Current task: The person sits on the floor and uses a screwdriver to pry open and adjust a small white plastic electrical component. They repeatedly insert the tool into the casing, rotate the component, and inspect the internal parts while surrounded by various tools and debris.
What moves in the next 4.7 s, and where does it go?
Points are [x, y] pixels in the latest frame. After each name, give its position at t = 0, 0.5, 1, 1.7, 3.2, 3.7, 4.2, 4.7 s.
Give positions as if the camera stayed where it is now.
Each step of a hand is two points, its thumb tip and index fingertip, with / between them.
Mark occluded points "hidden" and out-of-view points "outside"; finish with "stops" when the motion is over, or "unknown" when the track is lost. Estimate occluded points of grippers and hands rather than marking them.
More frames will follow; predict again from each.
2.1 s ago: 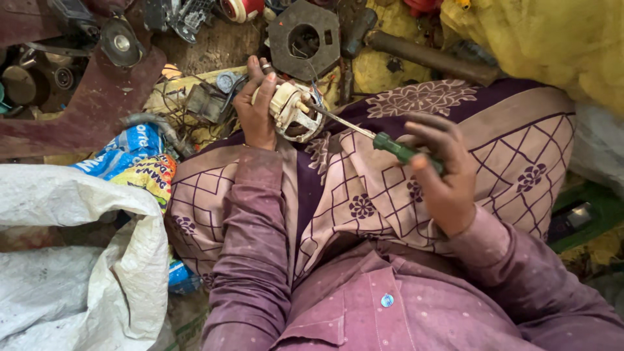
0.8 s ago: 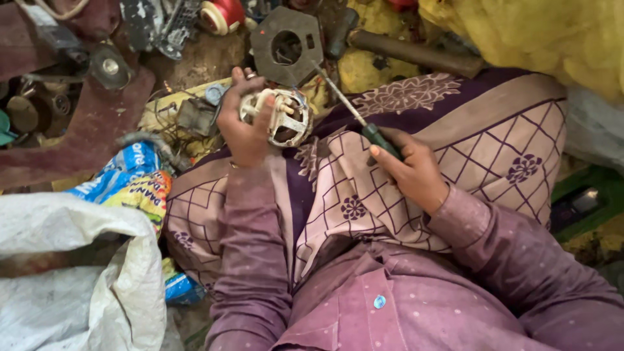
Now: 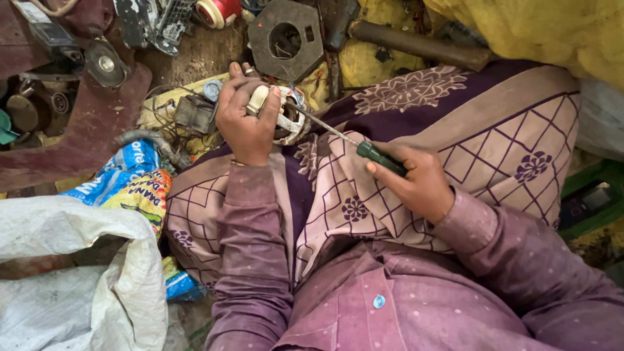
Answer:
green-handled screwdriver: [357, 145] [357, 147] [356, 148] [357, 147] [363, 135] stops
left hand: [274, 91]/[263, 85] [274, 90]/[265, 87] [276, 91]/[266, 87] [277, 92]/[266, 87] [277, 92]/[267, 88] [289, 96]/[267, 89] [278, 91]/[267, 90] [276, 91]/[267, 89]
right hand: [371, 166]/[373, 145] [380, 157]/[370, 167] [384, 153]/[362, 167] [386, 150]/[361, 170] [384, 148]/[388, 126] [391, 144]/[397, 122] [405, 143]/[399, 125] [398, 135]/[385, 122]

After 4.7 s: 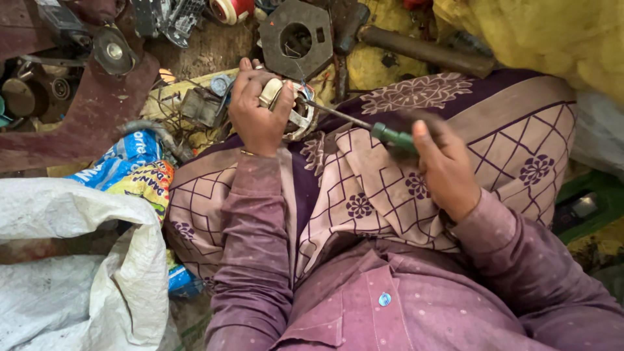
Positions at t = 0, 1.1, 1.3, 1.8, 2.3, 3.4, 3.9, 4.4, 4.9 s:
green-handled screwdriver: [374, 129] [371, 128] [370, 128] [366, 132] [357, 191] stops
left hand: [288, 82]/[278, 80] [273, 77]/[271, 78] stops
right hand: [408, 131]/[395, 119] [396, 152]/[391, 139] [391, 152]/[397, 133] [407, 142]/[403, 120] [337, 126]/[342, 113] [310, 97]/[310, 83] [307, 99]/[313, 85] [309, 101]/[313, 84] [309, 104]/[314, 88]

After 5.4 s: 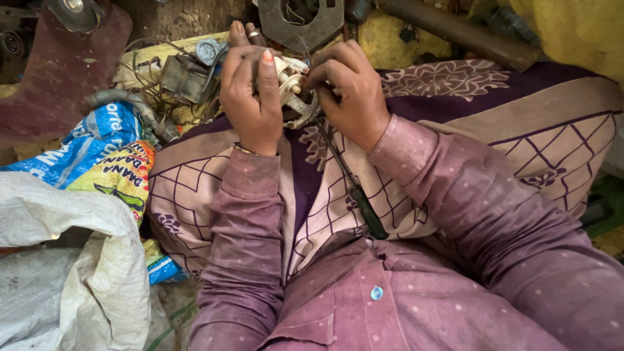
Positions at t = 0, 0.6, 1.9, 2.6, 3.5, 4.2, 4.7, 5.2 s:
small motor with white plastic gear casing: [293, 90] [291, 91] [281, 84] hidden [331, 76] [344, 83] [332, 80] [308, 85]
small cream plastic cover piece: hidden hidden [298, 95] [16, 252] [181, 149] hidden hidden hidden
left hand: [264, 58]/[271, 51] [261, 58]/[272, 53] [235, 58]/[269, 45] [237, 66]/[252, 45] [183, 117]/[165, 116] [9, 268]/outside [354, 116]/[302, 43] [302, 104]/[285, 51]
right hand: [315, 83]/[315, 76] [306, 92]/[308, 73] [310, 96]/[312, 87] [210, 89]/outside [333, 90]/[351, 20] [377, 73]/[365, 13] [359, 68]/[335, 11] [349, 86]/[347, 19]

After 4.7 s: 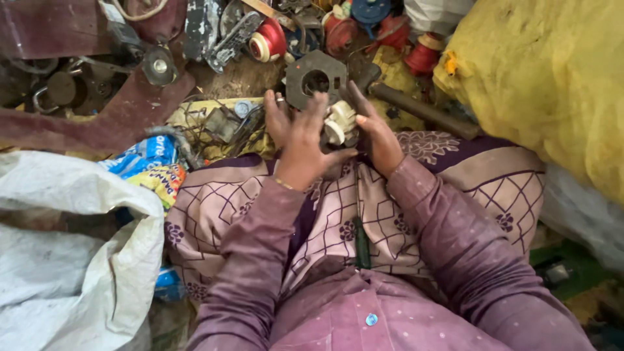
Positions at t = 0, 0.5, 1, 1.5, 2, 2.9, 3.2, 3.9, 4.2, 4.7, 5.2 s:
small motor with white plastic gear casing: [339, 125] [321, 127] [314, 130] [311, 131] [309, 136] [314, 149] [316, 144] [315, 140] [317, 132] [323, 140] [321, 146]
left hand: [352, 154]/[322, 97] [314, 141]/[309, 101] [300, 123]/[302, 97] [292, 115]/[300, 100] [283, 113]/[307, 111] [294, 132]/[314, 136] [293, 124]/[309, 124] [302, 132]/[317, 132] [306, 129]/[315, 124] [301, 122]/[325, 132] [322, 143]/[334, 131]
right hand: [359, 117]/[347, 83] [351, 133]/[355, 91] [334, 148]/[336, 111] [325, 151]/[337, 116] [323, 147]/[334, 128] [329, 163]/[337, 136] [325, 158]/[339, 131] [331, 166]/[341, 131] [338, 144]/[348, 119] [349, 150]/[347, 120] [342, 226]/[340, 209]

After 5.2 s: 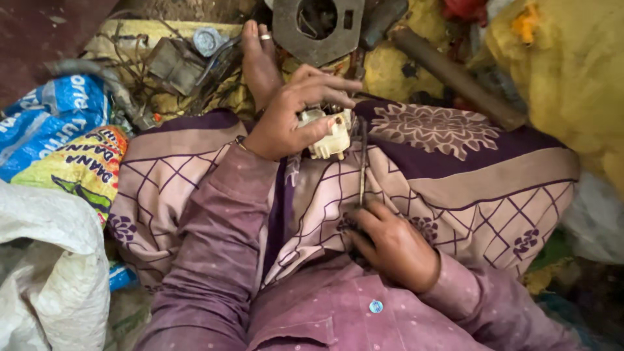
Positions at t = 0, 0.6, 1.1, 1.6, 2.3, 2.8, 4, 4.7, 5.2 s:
green-handled screwdriver: [361, 200] [480, 185] [424, 186] [420, 182] [427, 167] [427, 156] [426, 171] [445, 157] [445, 161]
small motor with white plastic gear casing: [328, 127] [317, 124] [317, 123] [319, 123] [323, 124] [324, 120] [320, 112] [322, 121] [324, 105]
left hand: [331, 124]/[348, 106] [328, 120]/[339, 85] [323, 104]/[341, 88] [324, 103]/[341, 88] [330, 103]/[344, 88] [330, 98]/[344, 85] [330, 106]/[318, 77] [352, 132]/[346, 113] [357, 159]/[319, 73]
right hand: [347, 234]/[345, 211] [483, 219]/[491, 181] [425, 207]/[429, 184] [420, 203]/[416, 177] [427, 194]/[421, 158] [430, 180]/[430, 139] [432, 199]/[429, 161] [444, 179]/[458, 146] [450, 182]/[462, 151]

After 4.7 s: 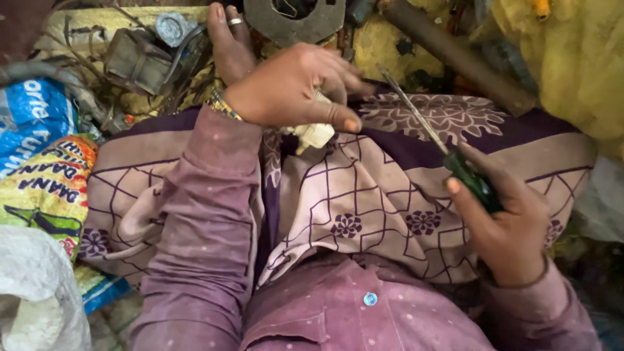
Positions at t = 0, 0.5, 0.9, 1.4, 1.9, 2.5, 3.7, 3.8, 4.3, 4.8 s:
green-handled screwdriver: [449, 154] [450, 156] [461, 168] [480, 195] [446, 240] [436, 237] [423, 206] [422, 204] [431, 186] [433, 165]
small motor with white plastic gear casing: [315, 119] [319, 103] [316, 98] [320, 113] [358, 130] [364, 125] [369, 116] [366, 108] [350, 79] [349, 83]
left hand: [350, 131]/[341, 108] [357, 164]/[312, 66] [339, 132]/[320, 51] [324, 148]/[349, 65] [373, 136]/[376, 98] [376, 90]/[371, 83] [380, 106]/[377, 79] [374, 88]/[376, 75] [337, 39]/[325, 56] [341, 44]/[319, 61]
right hand: [451, 181]/[466, 145] [457, 184]/[470, 150] [470, 195]/[485, 164] [486, 222]/[507, 197] [461, 269]/[470, 236] [446, 263]/[458, 230] [436, 225]/[446, 201] [435, 224]/[444, 198] [450, 211]/[459, 180] [455, 188]/[466, 154]

